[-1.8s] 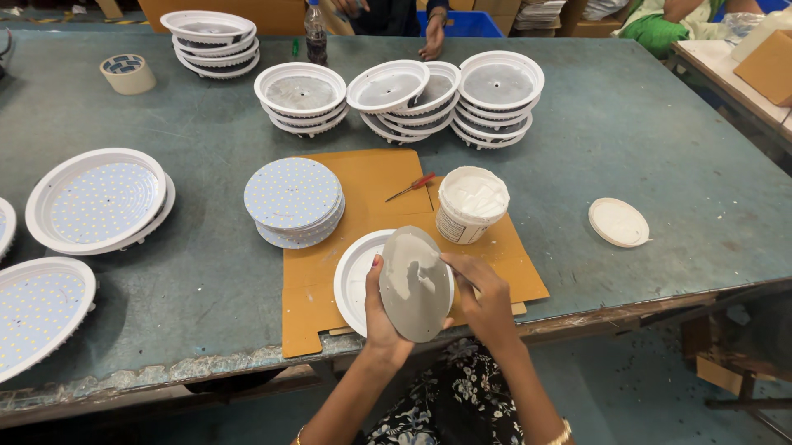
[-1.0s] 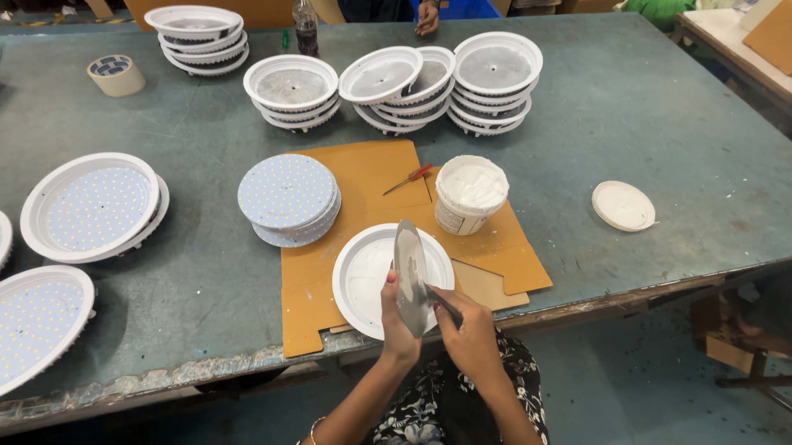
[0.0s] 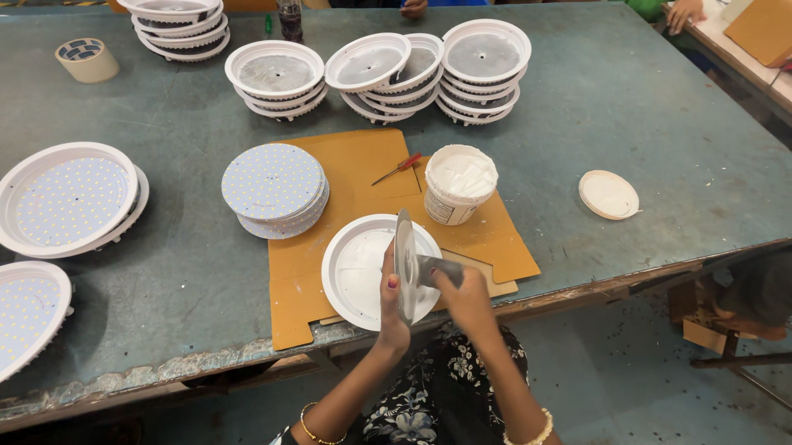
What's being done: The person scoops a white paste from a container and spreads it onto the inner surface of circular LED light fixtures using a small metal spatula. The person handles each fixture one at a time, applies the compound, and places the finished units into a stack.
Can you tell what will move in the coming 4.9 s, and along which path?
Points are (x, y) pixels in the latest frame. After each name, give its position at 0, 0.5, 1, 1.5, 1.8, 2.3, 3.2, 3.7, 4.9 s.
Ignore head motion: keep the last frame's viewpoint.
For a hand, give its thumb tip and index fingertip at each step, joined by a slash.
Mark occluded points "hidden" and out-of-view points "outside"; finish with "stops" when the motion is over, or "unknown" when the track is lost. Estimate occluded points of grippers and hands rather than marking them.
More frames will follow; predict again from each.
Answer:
small metal spatula: (438, 272) (436, 273) (395, 301) (412, 274) (415, 329) (428, 320) (435, 251) (424, 346) (491, 243)
round LED board with metal back: (406, 267) (401, 267) (395, 269) (395, 278) (391, 278) (386, 279) (405, 291) (398, 282) (386, 270)
left hand: (392, 276)/(404, 233) (393, 281)/(399, 230) (359, 269)/(398, 257) (360, 266)/(397, 255) (349, 266)/(391, 250) (342, 267)/(383, 246) (363, 273)/(412, 260) (349, 260)/(399, 248) (423, 314)/(410, 257)
right hand: (435, 270)/(434, 270) (430, 271)/(425, 271) (411, 313)/(388, 285) (420, 281)/(401, 258) (425, 330)/(404, 306) (429, 318)/(407, 300) (427, 254)/(416, 239) (436, 343)/(406, 326) (490, 250)/(491, 235)

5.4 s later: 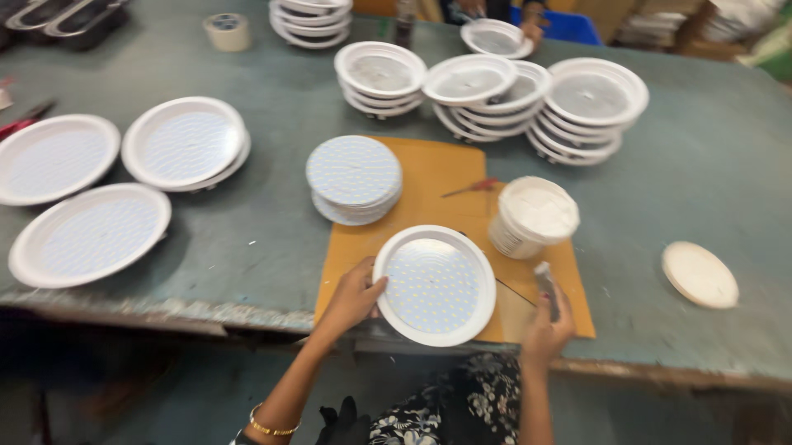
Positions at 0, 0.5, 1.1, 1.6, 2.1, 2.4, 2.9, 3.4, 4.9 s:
small metal spatula: (547, 289) (548, 291) (542, 281) (537, 290) (536, 291) (533, 289) (534, 292) (547, 297) (558, 189)
round LED board with metal back: (432, 286) (224, 228) (162, 138) (175, 128) stops
white round light housing: (433, 286) (228, 226) (164, 136) (174, 126) stops
white round light housing: (469, 79) (469, 79) (469, 79) (469, 79) (469, 79) (469, 79) (462, 77) (445, 178) (435, 268)
left hand: (390, 277)/(390, 260) (169, 260)/(173, 254) (144, 165)/(144, 169) (197, 139)/(118, 110) (445, 107)/(401, 78) (454, 109)/(444, 77) (459, 91)/(458, 87) (414, 208)/(417, 193) (412, 225)/(406, 230)
right hand: (544, 295)/(551, 279) (543, 296)/(548, 277) (539, 287)/(544, 271) (536, 290)/(541, 275) (533, 299)/(540, 286) (533, 295)/(538, 279) (533, 297)/(536, 281) (548, 304)/(551, 289) (558, 191)/(552, 182)

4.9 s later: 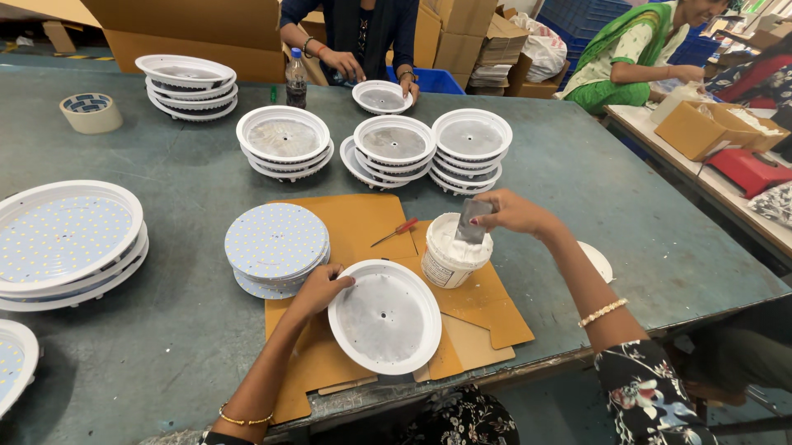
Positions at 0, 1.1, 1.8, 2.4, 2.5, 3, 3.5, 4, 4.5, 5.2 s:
small metal spatula: (473, 221) (475, 223) (396, 301) (442, 337) (449, 325) (435, 303) (414, 366) (447, 332) (436, 388) (436, 353)
white round light housing: (384, 316) (379, 318) (382, 324) (393, 336) (403, 342) (418, 343) (416, 333) (415, 332) (420, 342) (421, 348)
left hand: (352, 281)/(346, 287) (351, 276)/(346, 289) (351, 270)/(355, 292) (367, 282)/(351, 308) (379, 293)/(363, 316) (409, 303)/(397, 321) (399, 284)/(381, 309) (398, 283)/(380, 313) (400, 307)/(385, 336) (398, 320)/(383, 350)
right hand: (474, 223)/(466, 216) (473, 226)/(481, 209) (408, 326)/(395, 295) (441, 340)/(435, 330) (451, 324)/(446, 320) (432, 305)/(430, 302) (423, 374)/(398, 353) (452, 342)/(437, 324) (431, 388)/(425, 368) (441, 359)/(425, 342)

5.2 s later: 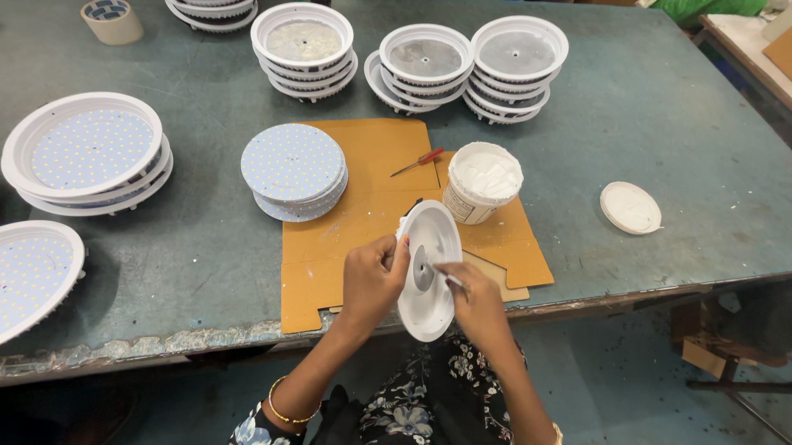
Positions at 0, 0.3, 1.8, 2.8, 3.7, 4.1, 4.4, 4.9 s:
small metal spatula: (447, 277) (463, 280) (436, 250) (449, 299) (437, 224) (421, 314) (460, 282) (436, 261)
left hand: (407, 241)/(391, 269) (406, 241)/(387, 270) (402, 244)/(385, 274) (397, 244)/(381, 274) (390, 240)/(377, 271) (385, 232)/(374, 263) (387, 236)/(377, 268) (379, 246)/(372, 278)
right hand: (451, 283)/(436, 265) (461, 284)/(446, 264) (439, 255)/(426, 239) (445, 302)/(432, 285) (429, 225)/(431, 224) (431, 318)/(404, 296) (459, 287)/(449, 268) (431, 263)/(425, 250)

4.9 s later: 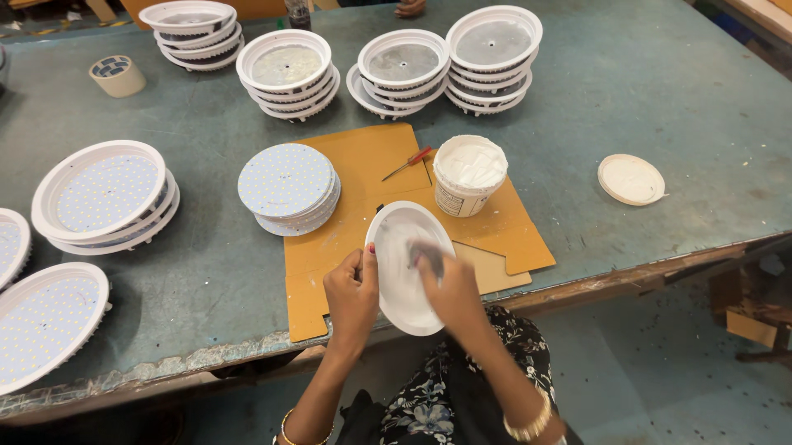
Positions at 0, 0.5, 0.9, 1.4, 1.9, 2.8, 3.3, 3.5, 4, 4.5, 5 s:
small metal spatula: (427, 257) (434, 232) (480, 163) (477, 154) (473, 160) (492, 149) (472, 157) (472, 155) (432, 177) (392, 206) (444, 243)
white round light housing: (411, 267) (405, 265) (388, 273) stops
round LED board with metal back: (286, 180) (286, 180) (286, 180) (291, 178) (290, 176) (281, 168) (267, 155) (261, 157) (360, 214) (384, 233) (396, 239)
left hand: (370, 248)/(367, 279) (358, 237)/(357, 260) (331, 204)/(282, 194) (339, 186)/(287, 146) (338, 177)/(286, 140) (322, 165)/(268, 128) (308, 147)/(249, 115) (265, 111)/(251, 104) (299, 211)/(356, 181) (330, 230)/(374, 205) (357, 237)/(390, 221)
right hand: (422, 259)/(417, 248) (433, 241)/(414, 224) (481, 171)/(477, 149) (473, 162)/(486, 131) (478, 164)/(475, 142) (490, 154)/(493, 127) (469, 160)/(475, 134) (468, 159)/(482, 137) (441, 174)/(447, 162) (398, 249)/(389, 212) (437, 248)/(430, 225)

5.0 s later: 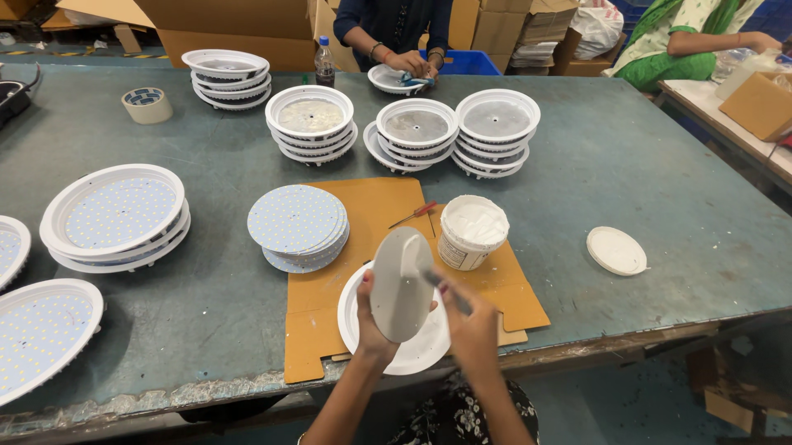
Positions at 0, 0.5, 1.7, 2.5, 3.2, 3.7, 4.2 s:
small metal spatula: (447, 290) (463, 264) (466, 277) (437, 326) (438, 331) (454, 323) (454, 336)
round LED board with metal back: (402, 283) (427, 299) (435, 300) (416, 297) (405, 293) (423, 289) (417, 288)
left hand: (363, 279)/(393, 266) (418, 298)/(428, 256) (430, 281)/(437, 257) (376, 260)/(420, 259) (361, 264)/(400, 254) (407, 284)/(416, 249) (403, 295)/(405, 255)
right hand: (440, 295)/(434, 272) (452, 266)/(451, 264) (452, 276)/(458, 268) (460, 332)/(436, 315) (454, 347)/(435, 313) (447, 322)/(443, 311) (454, 334)/(453, 325)

